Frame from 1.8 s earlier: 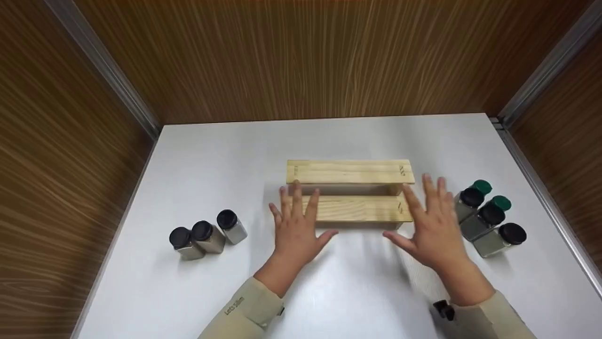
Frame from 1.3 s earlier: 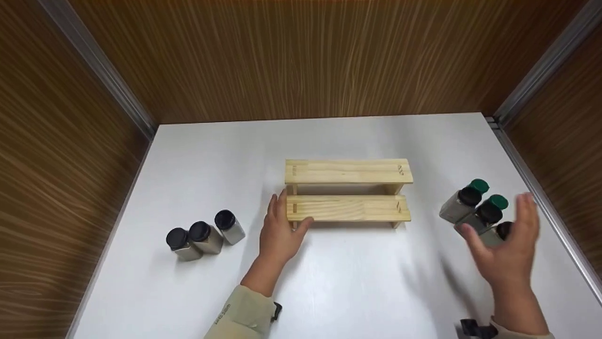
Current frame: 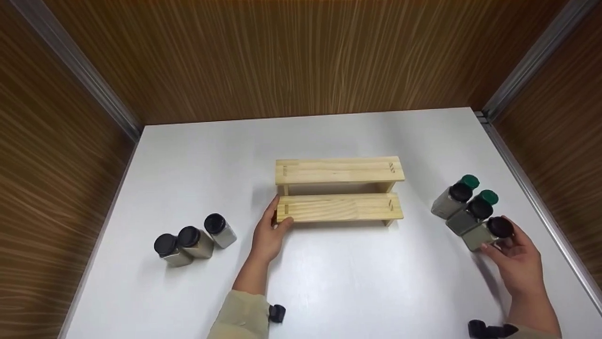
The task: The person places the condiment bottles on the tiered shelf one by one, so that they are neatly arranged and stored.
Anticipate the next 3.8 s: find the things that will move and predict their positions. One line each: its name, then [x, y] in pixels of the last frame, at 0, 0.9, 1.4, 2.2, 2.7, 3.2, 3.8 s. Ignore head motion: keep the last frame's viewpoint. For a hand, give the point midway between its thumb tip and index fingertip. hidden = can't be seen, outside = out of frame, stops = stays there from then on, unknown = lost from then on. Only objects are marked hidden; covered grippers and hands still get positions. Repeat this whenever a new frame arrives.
black-capped jar of pale green spice: [487, 234] [483, 238] [494, 234] [451, 207] [421, 195] [393, 184] [370, 169]
right hand: [494, 228] [490, 233] [501, 228] [461, 201] [428, 189] [399, 177] [375, 161]

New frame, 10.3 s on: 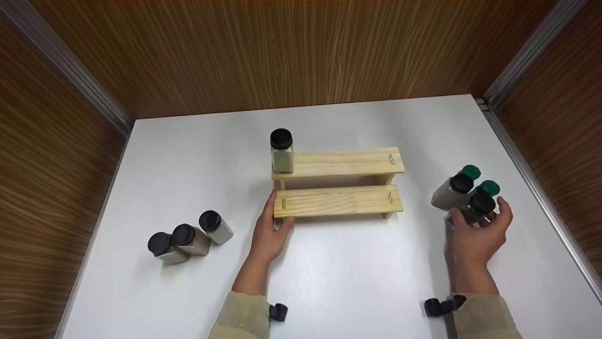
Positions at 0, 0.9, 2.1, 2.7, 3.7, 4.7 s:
black-capped jar of dark green herbs: [474, 208] [463, 199] [383, 161] [356, 155] [328, 149] [323, 148]
right hand: [482, 199] [471, 190] [388, 155] [361, 147] [331, 141] [325, 140]

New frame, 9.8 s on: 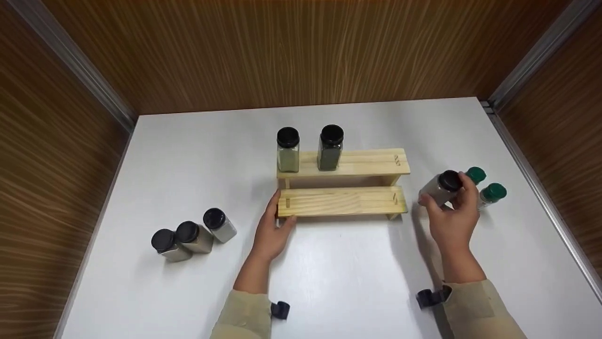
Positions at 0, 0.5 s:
black-capped jar of gray spice: [440, 189] [434, 172]
right hand: [446, 181] [439, 166]

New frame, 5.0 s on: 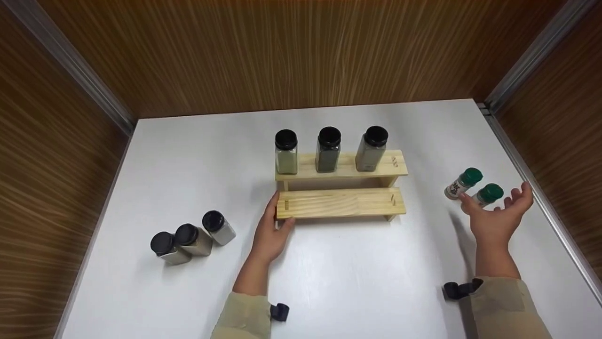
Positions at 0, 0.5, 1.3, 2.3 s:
small green-capped spice bottle: [484, 197] [483, 198] [473, 204] [437, 168]
right hand: [497, 185] [490, 187] [484, 192] [445, 157]

